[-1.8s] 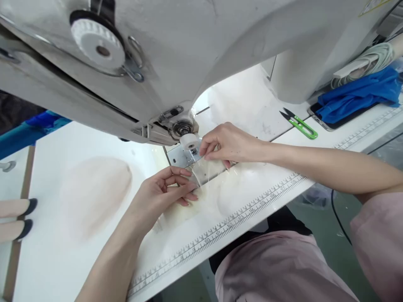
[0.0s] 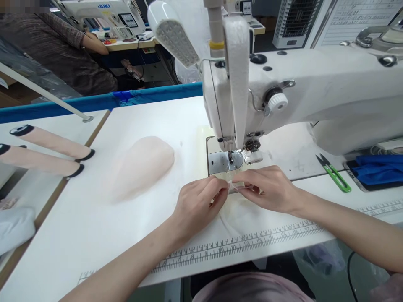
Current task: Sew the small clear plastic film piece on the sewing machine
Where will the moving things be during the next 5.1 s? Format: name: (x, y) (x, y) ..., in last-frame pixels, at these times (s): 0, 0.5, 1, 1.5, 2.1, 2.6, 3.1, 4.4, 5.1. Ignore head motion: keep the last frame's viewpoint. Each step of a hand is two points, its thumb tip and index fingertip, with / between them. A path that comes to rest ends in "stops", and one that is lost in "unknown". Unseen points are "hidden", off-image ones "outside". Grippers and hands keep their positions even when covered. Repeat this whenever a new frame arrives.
small clear plastic film piece: (231, 186) (231, 186) (231, 186) (233, 187) (234, 191) (235, 194) (234, 193) (234, 192) (233, 180)
left hand: (223, 185)/(226, 192) (223, 186)/(225, 193) (222, 186)/(225, 191) (228, 190)/(228, 193) (231, 191)/(233, 193) (234, 191)/(236, 193) (231, 190)/(236, 184) (228, 188)/(228, 194) (232, 186)/(230, 177)
right hand: (239, 185)/(235, 183) (241, 185)/(235, 187) (241, 186)/(234, 187) (241, 184)/(237, 186) (241, 190)/(241, 189) (239, 193)/(238, 192) (239, 188)/(238, 192) (245, 193)/(244, 194) (238, 175)/(235, 178)

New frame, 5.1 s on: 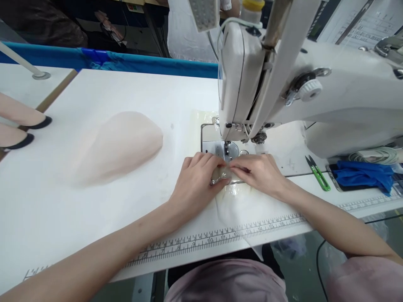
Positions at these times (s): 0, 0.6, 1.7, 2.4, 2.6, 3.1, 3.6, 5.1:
small clear plastic film piece: (227, 172) (231, 170) (232, 164) (232, 161) (232, 161) (233, 164) (232, 157) (228, 163)
left hand: (226, 177)/(225, 169) (227, 179)/(234, 172) (230, 176)/(233, 162) (230, 172)/(231, 159) (230, 172)/(231, 160) (227, 161)/(232, 164) (228, 155)/(232, 163) (227, 178)/(233, 161)
right hand: (234, 167)/(229, 170) (241, 162)/(234, 162) (235, 160)/(236, 151) (237, 157)/(239, 151) (238, 165)/(238, 161) (240, 166)/(238, 165) (237, 156)/(236, 158) (240, 162)/(234, 168)

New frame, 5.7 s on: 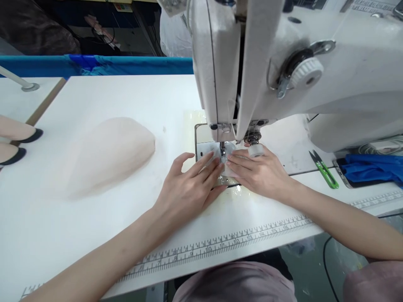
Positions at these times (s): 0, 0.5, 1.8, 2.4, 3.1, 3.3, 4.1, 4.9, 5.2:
small clear plastic film piece: (224, 165) (223, 164) (219, 157) (218, 159) (222, 164) (222, 163) (221, 160) stops
left hand: (223, 183)/(230, 169) (222, 179)/(227, 163) (205, 164)/(207, 147) (221, 173)/(223, 158) (230, 185)/(228, 161) (230, 185)/(229, 162) (225, 181)/(227, 163) (219, 181)/(226, 169) (219, 175)/(225, 163)
right hand: (232, 173)/(228, 165) (232, 169)/(229, 162) (249, 155)/(240, 155) (237, 180)/(219, 174) (243, 165)/(230, 162) (242, 166)/(229, 164) (242, 165)/(227, 162) (242, 167)/(229, 167) (243, 163)/(229, 162)

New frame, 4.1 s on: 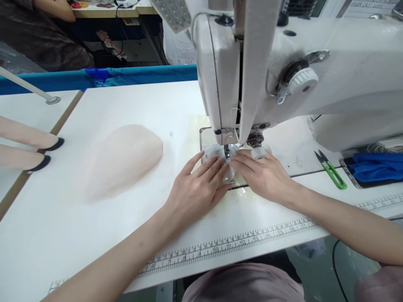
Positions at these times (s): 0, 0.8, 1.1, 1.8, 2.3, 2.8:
small clear plastic film piece: (225, 162) (226, 160) (225, 160) (224, 158) (223, 153) (223, 153)
left hand: (230, 183)/(231, 165) (224, 182)/(230, 170) (224, 177)/(230, 165) (224, 182)/(229, 170) (223, 174)/(229, 161) (222, 168)/(224, 153)

